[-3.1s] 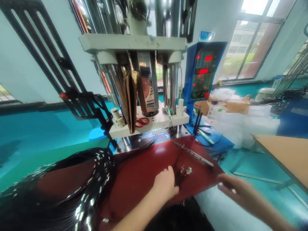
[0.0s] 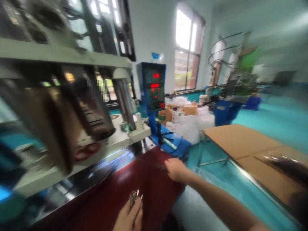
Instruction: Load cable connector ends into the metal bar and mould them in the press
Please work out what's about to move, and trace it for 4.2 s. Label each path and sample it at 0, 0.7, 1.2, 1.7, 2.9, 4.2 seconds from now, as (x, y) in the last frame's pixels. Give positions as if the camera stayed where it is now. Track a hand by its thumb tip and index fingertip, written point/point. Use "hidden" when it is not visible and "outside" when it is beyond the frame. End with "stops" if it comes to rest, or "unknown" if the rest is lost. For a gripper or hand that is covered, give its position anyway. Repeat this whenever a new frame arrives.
long metal bar: (160, 166) (144, 185) (142, 185) (147, 181) (144, 185) (145, 187)
bunch of black cables with connectors: (133, 205) (139, 210) (139, 211) (137, 209) (140, 210) (129, 223)
left hand: (142, 196)/(139, 206) (149, 199)/(146, 208) (148, 199)/(147, 207) (145, 198)/(144, 204) (150, 201)/(146, 213) (139, 197)/(140, 202)
right hand: (166, 173)/(163, 169) (148, 186)/(146, 199) (146, 191)/(141, 194) (151, 188)/(147, 183) (149, 193)/(144, 186) (148, 191)/(144, 186)

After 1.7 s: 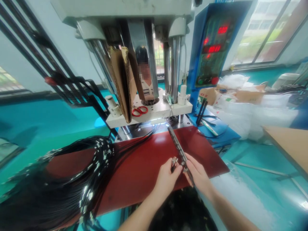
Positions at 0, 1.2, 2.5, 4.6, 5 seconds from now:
long metal bar: (181, 153) (177, 153) (177, 155) (171, 158) (171, 158)
bunch of black cables with connectors: (173, 169) (175, 171) (167, 175) (166, 175) (164, 178)
left hand: (180, 165)/(179, 169) (184, 169)/(179, 176) (176, 162)/(175, 165) unknown
right hand: (186, 160)/(182, 154) (184, 163)/(179, 156) (184, 161)/(179, 155) (179, 164)/(174, 158) (180, 164)/(175, 159)

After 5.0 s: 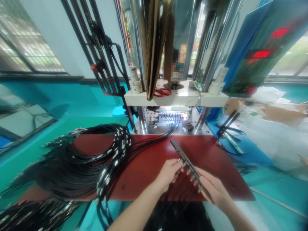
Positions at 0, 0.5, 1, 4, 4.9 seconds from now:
long metal bar: (190, 167) (189, 168) (189, 167) (176, 147) (188, 164)
long metal bar: (170, 114) (170, 114) (170, 114) (176, 117) (214, 150)
bunch of black cables with connectors: (179, 185) (178, 185) (178, 184) hidden (199, 182)
bunch of black cables with connectors: (163, 135) (163, 135) (163, 135) (180, 135) hidden
white plastic runner: hidden hidden hidden (174, 119) (204, 150)
left hand: (183, 159)/(181, 169) (183, 158)/(177, 168) (176, 156)/(172, 163) (184, 163)/(187, 158) (221, 192)/(217, 205)
right hand: (199, 176)/(191, 168) (197, 177)/(189, 168) (198, 176)/(190, 168) (190, 115)/(189, 117) (238, 153)/(235, 154)

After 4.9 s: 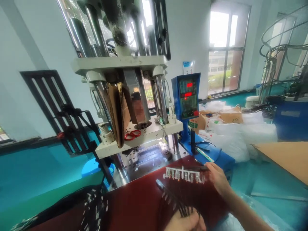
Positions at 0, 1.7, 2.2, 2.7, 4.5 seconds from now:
long metal bar: (172, 197) (179, 191) (179, 191) (179, 187) hidden
long metal bar: (189, 169) hidden (191, 178) stops
bunch of black cables with connectors: (184, 212) (173, 213) (173, 213) (179, 213) (155, 165)
left hand: (195, 209)/(202, 228) outside unknown

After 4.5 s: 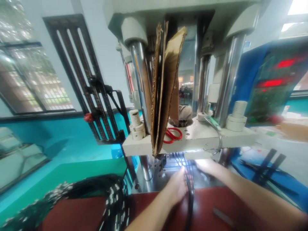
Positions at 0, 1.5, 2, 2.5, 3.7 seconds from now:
bunch of black cables with connectors: (189, 181) (182, 178) stops
single black cable: hidden hidden hidden outside (218, 210)

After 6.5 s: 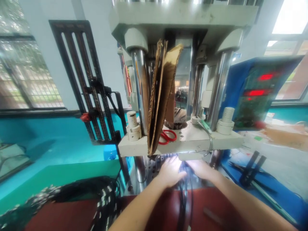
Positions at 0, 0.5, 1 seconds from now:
single black cable: (191, 189) (191, 183) (192, 183)
left hand: (185, 172)/(184, 161) (187, 168)/(186, 156) (188, 165)/(184, 154)
right hand: (190, 164)/(182, 160) (186, 158)/(179, 157) unknown

